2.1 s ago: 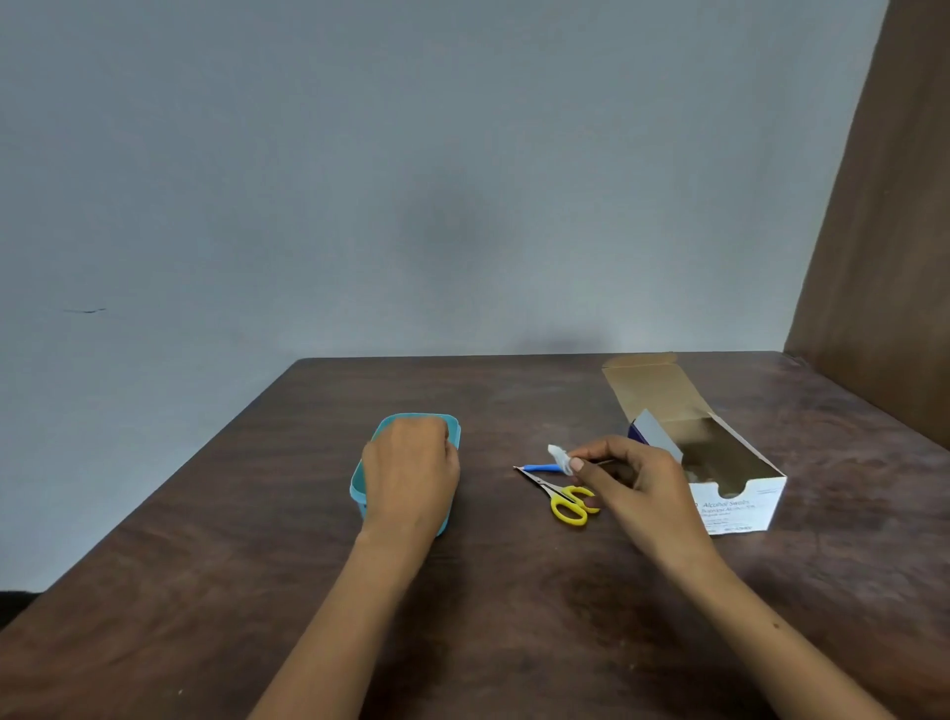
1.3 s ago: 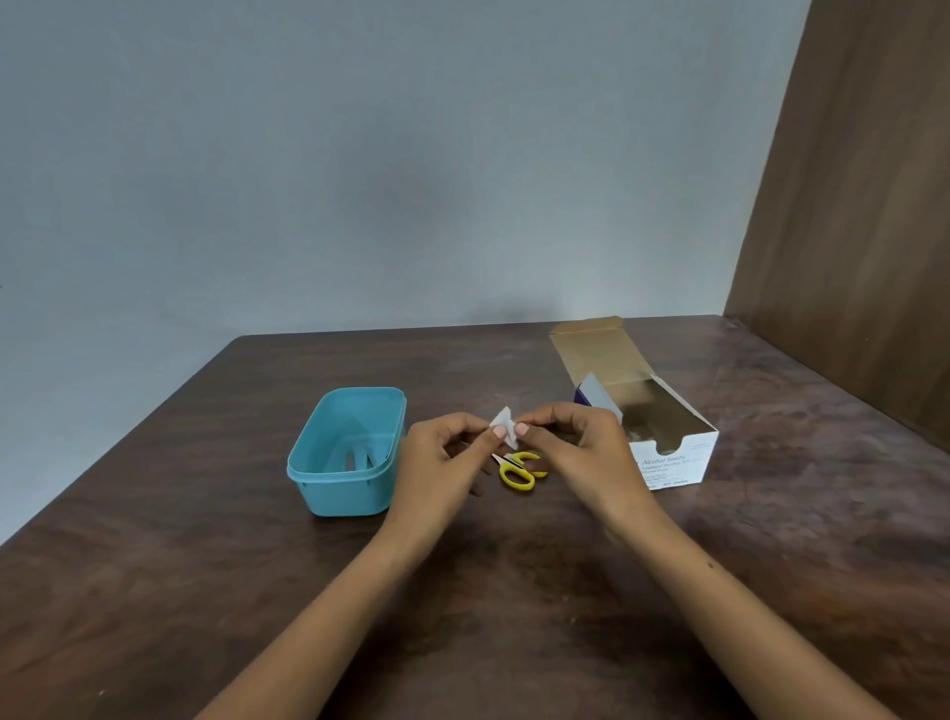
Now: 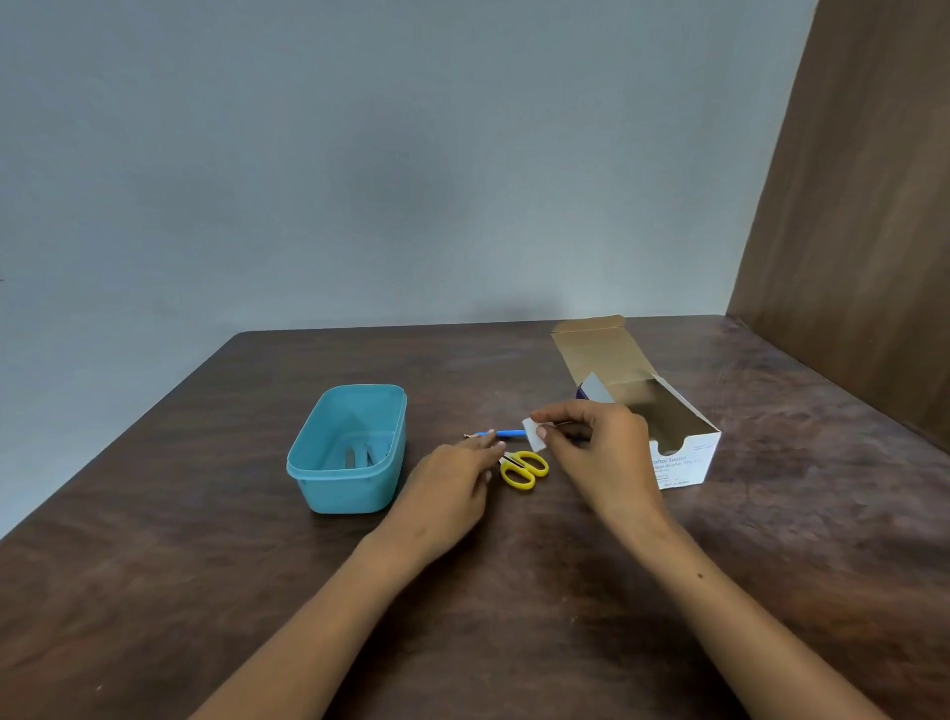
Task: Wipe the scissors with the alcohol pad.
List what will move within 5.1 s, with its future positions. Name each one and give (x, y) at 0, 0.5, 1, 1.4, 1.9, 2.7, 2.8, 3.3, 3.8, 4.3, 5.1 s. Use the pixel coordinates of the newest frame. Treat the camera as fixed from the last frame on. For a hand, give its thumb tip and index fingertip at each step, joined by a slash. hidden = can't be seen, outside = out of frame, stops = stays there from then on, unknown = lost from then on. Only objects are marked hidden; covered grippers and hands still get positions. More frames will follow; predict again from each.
white alcohol pad: (534, 434) (535, 436) (533, 417) (524, 417) (528, 416) (519, 439) (522, 438) (520, 433) (517, 423) (518, 434) (525, 415)
yellow-handled scissors: (511, 462) (501, 488) (506, 456) (501, 428) (500, 431) (507, 455) (505, 457) (489, 442) (486, 431) (492, 449) (489, 428)
blue cuticle fork: (505, 434) (418, 444) (473, 460) stops
left hand: (485, 466)/(508, 430) (484, 480)/(506, 460) (492, 463)/(500, 452) (500, 444)/(498, 438) (497, 437)/(497, 428) (503, 444)/(521, 433) (499, 444)/(520, 431) (478, 429)/(492, 437) (478, 418)/(487, 415) (479, 432)/(494, 437) (473, 419)/(487, 407)
right hand: (542, 424)/(535, 411) (547, 427)/(535, 416) (547, 416)/(534, 405) (526, 417)/(532, 394) (532, 411)/(532, 399) (517, 434)/(504, 431) (517, 437)/(506, 431) (516, 433)/(523, 435) (510, 425)/(515, 432) (510, 441)/(515, 434) (518, 426)/(513, 418)

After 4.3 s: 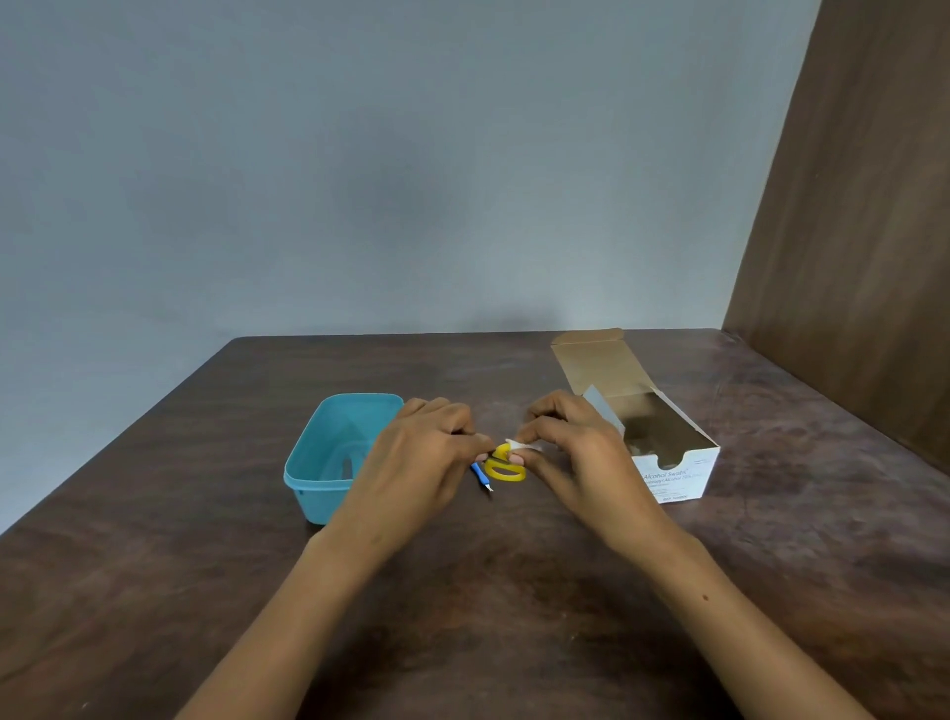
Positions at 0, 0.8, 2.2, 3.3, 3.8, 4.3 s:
white alcohol pad: (520, 445) (527, 426) (531, 414) (514, 425) (514, 429) (530, 406)
yellow-handled scissors: (493, 460) (490, 438) (491, 413) (496, 429) (500, 438) (491, 424)
left hand: (481, 443)/(495, 448) (474, 429)/(488, 418) (487, 426)/(483, 415) (496, 445)/(492, 433) (503, 453)/(505, 445) (490, 436)/(488, 424)
right hand: (511, 452)/(516, 445) (520, 438)/(514, 429) (523, 429)/(564, 419) (518, 436)/(515, 427) (515, 441)/(508, 434) (534, 413)/(535, 405)

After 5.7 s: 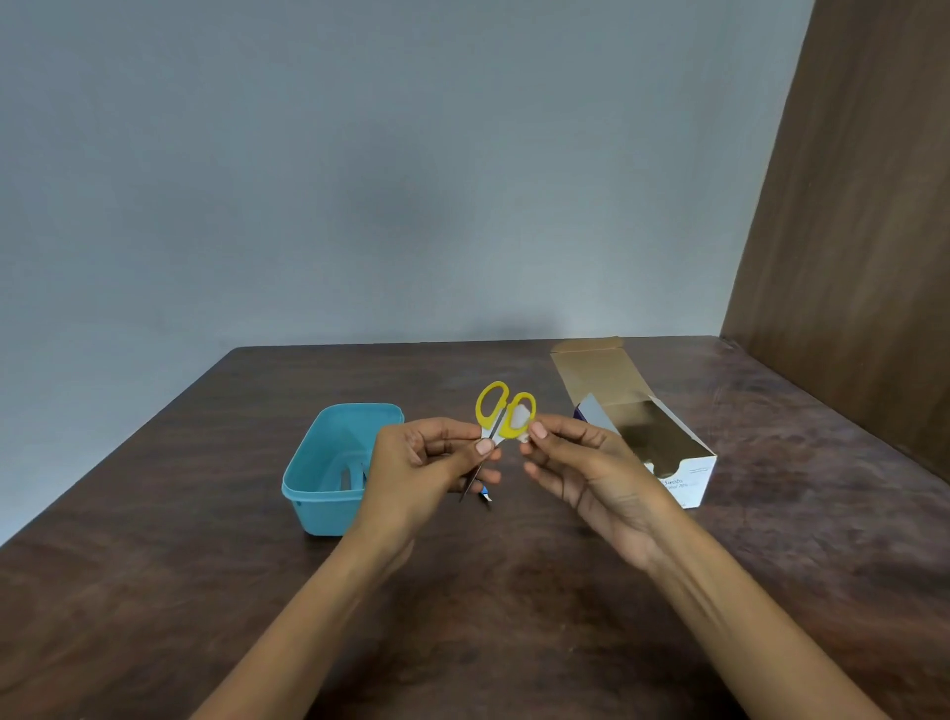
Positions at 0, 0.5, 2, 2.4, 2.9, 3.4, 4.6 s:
white alcohol pad: (522, 420) (526, 416) (526, 451) (526, 446) (521, 422) (493, 453) (535, 423)
yellow-handled scissors: (494, 430) (490, 423) (493, 461) (500, 459) (496, 446) stops
left hand: (486, 444)/(488, 436) (482, 439)/(482, 428) (477, 469)/(491, 460) (488, 473)/(494, 467) (498, 463)/(495, 448) (503, 471)/(509, 452) (496, 467)/(501, 451)
right hand: (535, 433)/(519, 424) (533, 434)/(521, 411) (522, 462)/(523, 447) (524, 456)/(534, 438) (532, 434)/(524, 408) (515, 457)/(499, 446) (534, 428)/(544, 425)

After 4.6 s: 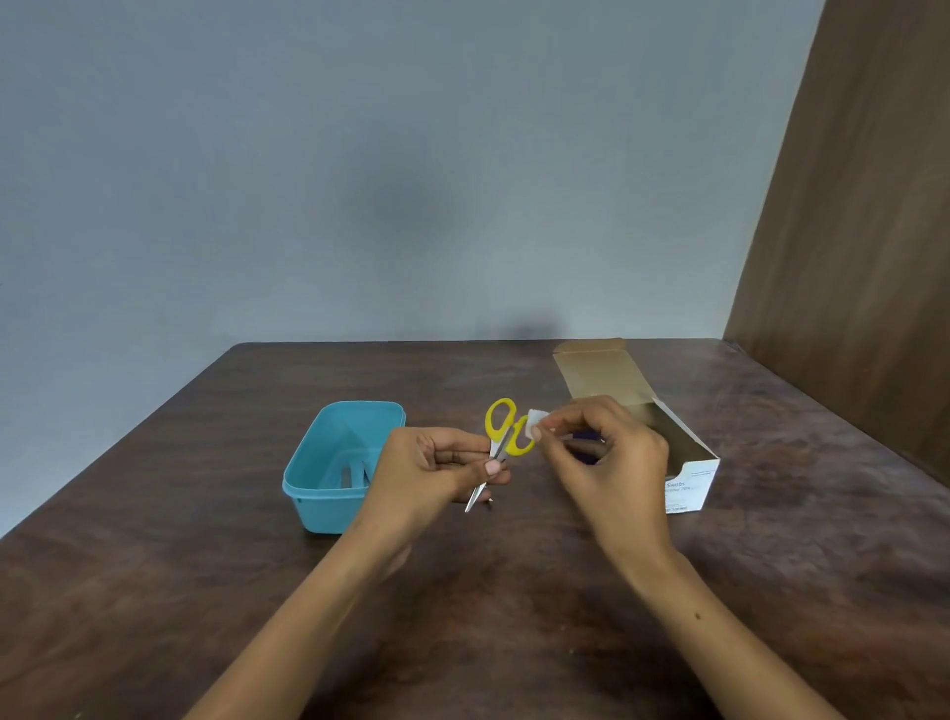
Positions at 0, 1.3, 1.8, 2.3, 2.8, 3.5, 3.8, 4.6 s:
white alcohol pad: (537, 423) (502, 449) (500, 453) (502, 454) (492, 456) (507, 453) (525, 431) (520, 434)
yellow-handled scissors: (499, 448) (502, 442) (502, 439) (500, 440) (500, 443) (508, 447) (519, 453) (504, 470)
left hand: (498, 467)/(503, 451) (500, 473)/(509, 445) (501, 471)/(508, 438) (500, 469)/(507, 436) (495, 470)/(507, 440) (472, 479)/(518, 449) (510, 466)/(487, 445) (507, 469)/(500, 477)
right hand: (537, 428)/(547, 426) (511, 459)/(503, 446) (510, 458)/(504, 446) (508, 461)/(503, 448) (504, 467)/(495, 452) (513, 463)/(506, 447) (519, 443)/(539, 422) (527, 442)/(540, 419)

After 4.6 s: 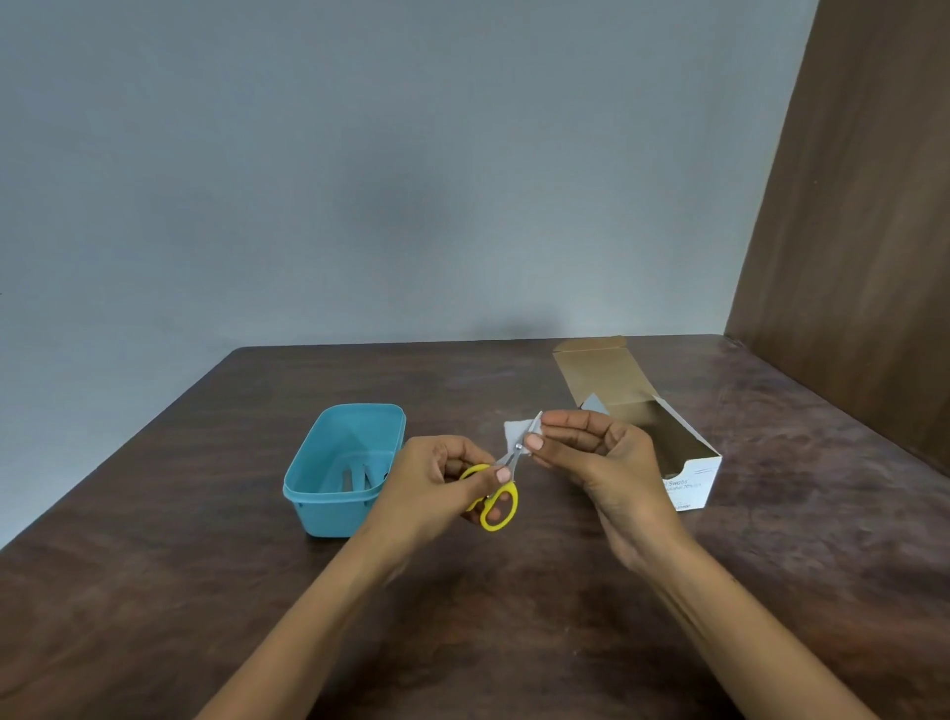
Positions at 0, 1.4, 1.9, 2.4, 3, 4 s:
white alcohol pad: (520, 435) (487, 476) (497, 477) (516, 444) (542, 431) (513, 443)
yellow-handled scissors: (505, 471) (486, 473) (487, 470) (502, 477) (493, 474) (504, 482)
left hand: (507, 470)/(500, 478) (501, 501)/(476, 482) (502, 495)/(472, 471) (520, 511)/(495, 465) (515, 499)/(479, 462) (520, 497)/(509, 487)
right hand: (527, 443)/(540, 419) (498, 486)/(486, 473) (506, 483)/(499, 474) (521, 447)/(519, 442) (546, 430)/(542, 421) (532, 446)/(522, 441)

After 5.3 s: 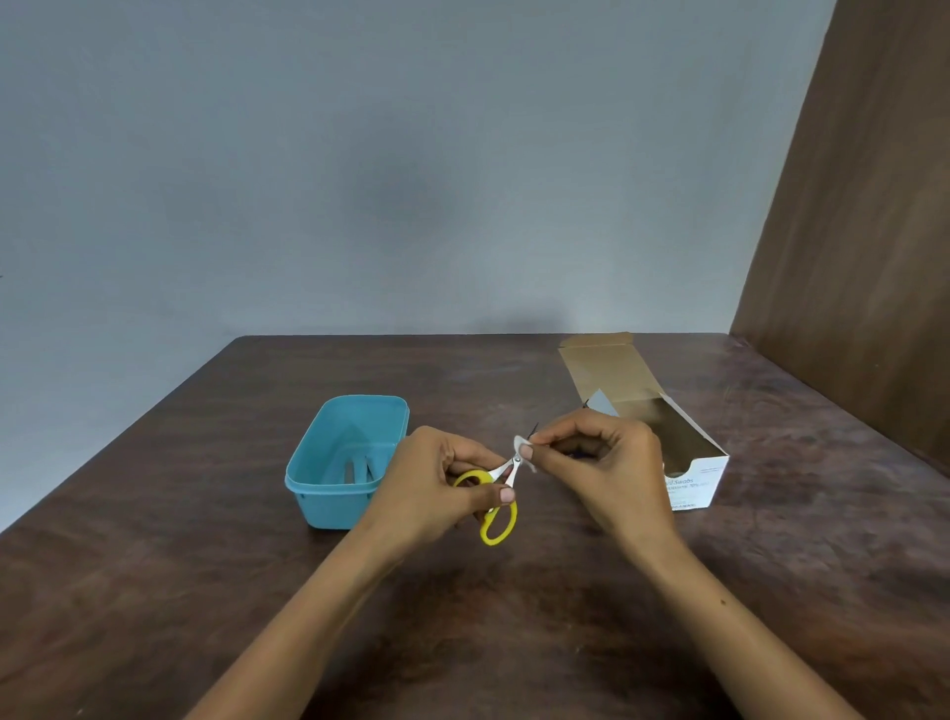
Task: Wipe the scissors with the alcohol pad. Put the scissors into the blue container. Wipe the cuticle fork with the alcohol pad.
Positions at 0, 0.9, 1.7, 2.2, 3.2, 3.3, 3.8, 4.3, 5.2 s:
white alcohol pad: (524, 450) (531, 431) (568, 408) (506, 478) (519, 463) (524, 447) (522, 448) (519, 456) (517, 455)
yellow-handled scissors: (503, 478) (499, 465) (492, 452) (484, 422) (493, 419) (483, 418) (410, 408) (392, 416) hidden
left hand: (516, 491)/(516, 474) (510, 467)/(514, 462) (488, 449)/(502, 444) (459, 423)/(484, 405) (473, 423)/(482, 425) (465, 417)/(475, 419) (397, 380)/(408, 388) (372, 394)/(371, 413) (458, 445)/(464, 447)
right hand: (519, 446)/(534, 446) (542, 429)/(566, 401) (577, 411)/(584, 403) (502, 453)/(499, 463) (516, 439)/(515, 449) (525, 432)/(523, 442) (520, 454)/(523, 449) (519, 462)/(518, 455) (520, 463)/(518, 456)

